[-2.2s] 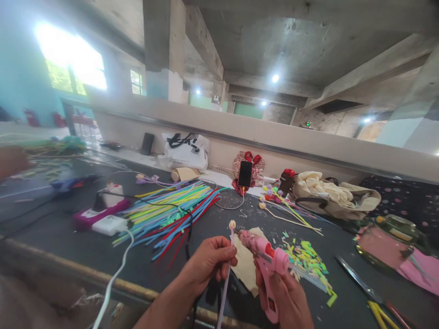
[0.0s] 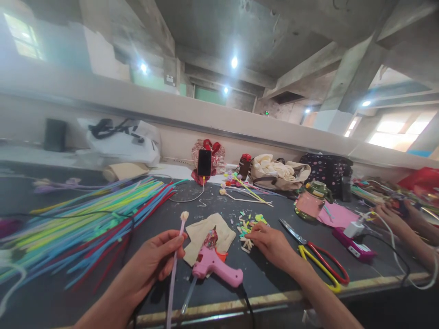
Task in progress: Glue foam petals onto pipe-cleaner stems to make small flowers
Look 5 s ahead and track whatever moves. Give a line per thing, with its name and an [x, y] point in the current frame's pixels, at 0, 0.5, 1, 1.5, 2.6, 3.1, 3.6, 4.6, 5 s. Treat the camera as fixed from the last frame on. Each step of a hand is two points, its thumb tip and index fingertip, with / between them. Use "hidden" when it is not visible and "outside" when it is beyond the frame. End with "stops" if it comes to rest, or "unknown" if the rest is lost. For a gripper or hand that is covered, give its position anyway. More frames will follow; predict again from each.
lilac pipe-cleaner stem with cream flower bud: [176, 260] [175, 261] [175, 261] [175, 256] [163, 281] [163, 281] [157, 280] [174, 272] [175, 272]
small cream petal: hidden hidden hidden [243, 218] [175, 268] [175, 266] [176, 266] [190, 252] [192, 250]
left hand: [186, 236]/[185, 242] [186, 235]/[184, 242] [187, 236]/[185, 241] [187, 233]/[184, 240] [176, 264]/[169, 280] [174, 268]/[171, 281] [170, 268]/[161, 283] [177, 263]/[181, 279] [178, 260]/[183, 275]
right hand: [256, 239]/[246, 240] [257, 235]/[253, 239] [250, 240]/[246, 246] [249, 224]/[244, 222] [175, 270]/[175, 275] [177, 262]/[176, 270] [176, 264]/[179, 266] [197, 245]/[198, 252] [199, 245]/[199, 253]

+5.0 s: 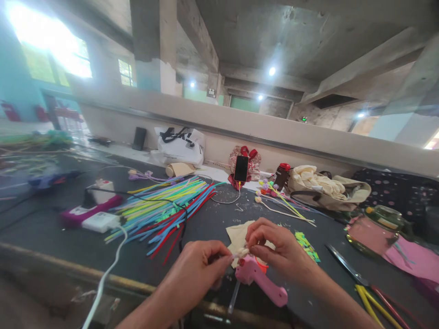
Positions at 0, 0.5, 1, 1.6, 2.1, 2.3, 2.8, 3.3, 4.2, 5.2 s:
lilac pipe-cleaner stem with cream flower bud: [228, 267] [229, 266] [229, 267] [230, 266] [230, 264] [231, 264] [235, 267] [236, 269] [235, 266] [235, 274]
left hand: [232, 257]/[235, 273] [232, 259]/[232, 279] [232, 260]/[233, 280] [234, 260]/[234, 279] [234, 260]/[233, 276] [234, 257]/[230, 273] [239, 261]/[231, 281] [236, 264]/[236, 288] [240, 260]/[233, 278] [235, 276]/[235, 291]
right hand: [251, 248]/[251, 255] [245, 254]/[242, 260] [244, 252]/[243, 259] [244, 251]/[246, 257] [251, 246]/[242, 245] [259, 242]/[250, 237] [248, 265]/[234, 254] [247, 268]/[238, 264] [258, 251]/[249, 243] [242, 283]/[238, 272]

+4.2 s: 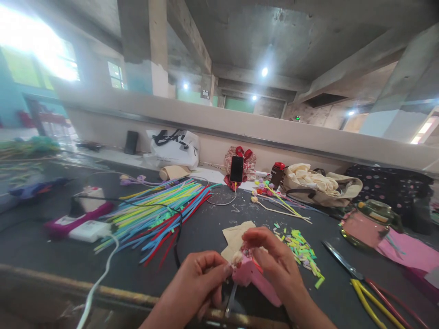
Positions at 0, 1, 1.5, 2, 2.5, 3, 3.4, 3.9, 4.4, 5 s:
lilac pipe-cleaner stem with cream flower bud: [230, 269] [230, 278] [211, 275] [221, 266] [224, 269] [217, 275] [219, 276] [221, 277] [223, 279] [221, 275]
left hand: [235, 263]/[229, 282] [231, 280]/[231, 295] [224, 256]/[227, 262] unknown
right hand: [254, 252]/[244, 245] [238, 286]/[234, 275] [255, 248]/[249, 237] [226, 259]/[224, 268] [224, 266]/[226, 280] [214, 274]/[220, 289] [215, 278]/[220, 288] [224, 271]/[219, 275] [279, 294]/outside [255, 285]/[252, 264]

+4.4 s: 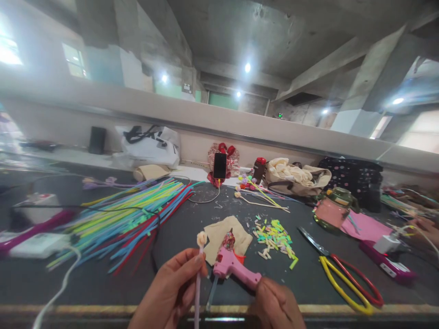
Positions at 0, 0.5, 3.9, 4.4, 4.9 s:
lilac pipe-cleaner stem with cream flower bud: [199, 276] [200, 273] [197, 261] [197, 260] [193, 264]
left hand: [206, 256]/[202, 270] [213, 237]/[211, 247] [203, 236]/[202, 244] [203, 236]/[201, 245] [201, 233]/[197, 241]
right hand: [255, 282]/[265, 313] [236, 277]/[233, 257] unknown

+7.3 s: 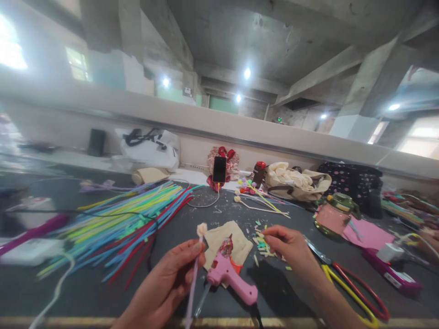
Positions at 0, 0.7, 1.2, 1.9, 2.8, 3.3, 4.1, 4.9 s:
lilac pipe-cleaner stem with cream flower bud: [195, 271] [208, 281] [209, 283] [199, 283] [196, 288] [200, 291] [199, 293] [199, 289]
small cream petal: [263, 235] [215, 259] [216, 258] [215, 257] [219, 252] stops
left hand: [211, 249]/[205, 257] [213, 258]/[211, 275] [216, 259]/[216, 275] [204, 257]/[205, 276] [207, 264]/[206, 280] [210, 269]/[213, 283] [214, 271]/[215, 283] [210, 267]/[210, 284]
right hand: [265, 239]/[260, 239] [222, 264]/[221, 272] [219, 252]/[218, 264] [222, 261]/[216, 262] [222, 250]/[221, 256] [221, 256]/[218, 260] [223, 254]/[219, 259] [229, 241]/[219, 239]

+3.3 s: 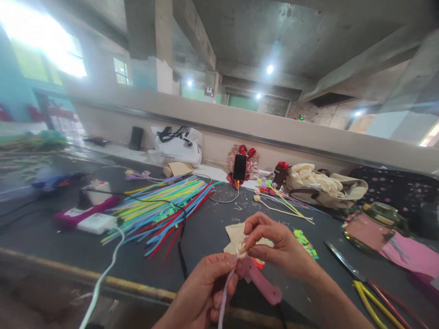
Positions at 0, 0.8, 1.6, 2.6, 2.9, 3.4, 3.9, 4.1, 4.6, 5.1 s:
lilac pipe-cleaner stem with cream flower bud: [228, 280] [227, 281] [227, 278] [230, 271] [229, 270] [229, 270] [222, 267] [218, 260] [212, 256] [224, 255]
left hand: [237, 261]/[240, 275] [241, 263]/[241, 275] [236, 259]/[237, 275] [239, 259]/[235, 265] [239, 258]/[238, 264] [237, 261]/[239, 267] [232, 250]/[230, 258] [227, 241]/[226, 250] [223, 240]/[221, 256] [221, 239]/[221, 252]
right hand: [249, 250]/[246, 253] [250, 249]/[247, 253] [256, 238]/[246, 234] [241, 253]/[238, 259] [241, 253]/[238, 258] [240, 252]/[238, 264] [242, 256]/[231, 254] [242, 256]/[232, 255] [235, 246]/[227, 244] [227, 236]/[226, 243]

